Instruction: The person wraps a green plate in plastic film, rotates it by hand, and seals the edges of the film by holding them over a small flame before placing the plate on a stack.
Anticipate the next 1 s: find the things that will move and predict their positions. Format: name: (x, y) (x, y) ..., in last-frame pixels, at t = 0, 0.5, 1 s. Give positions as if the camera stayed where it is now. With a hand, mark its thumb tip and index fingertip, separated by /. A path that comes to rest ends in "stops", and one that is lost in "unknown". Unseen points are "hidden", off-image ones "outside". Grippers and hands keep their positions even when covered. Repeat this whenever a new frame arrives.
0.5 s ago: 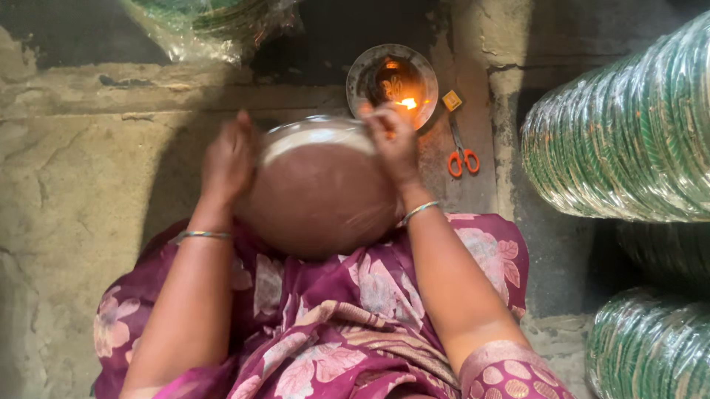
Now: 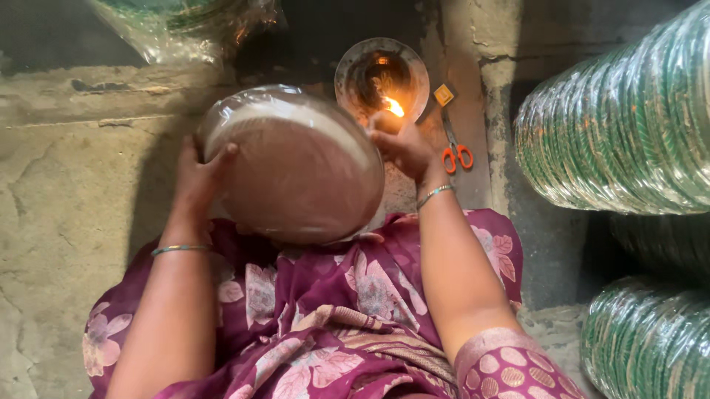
green plate wrapped in plastic film: (292, 164) (515, 19) outside
left hand: (239, 145)/(200, 129) (263, 191)/(230, 163) (288, 216)/(277, 185)
right hand: (375, 129)/(371, 132) (545, 124)/(554, 148) outside

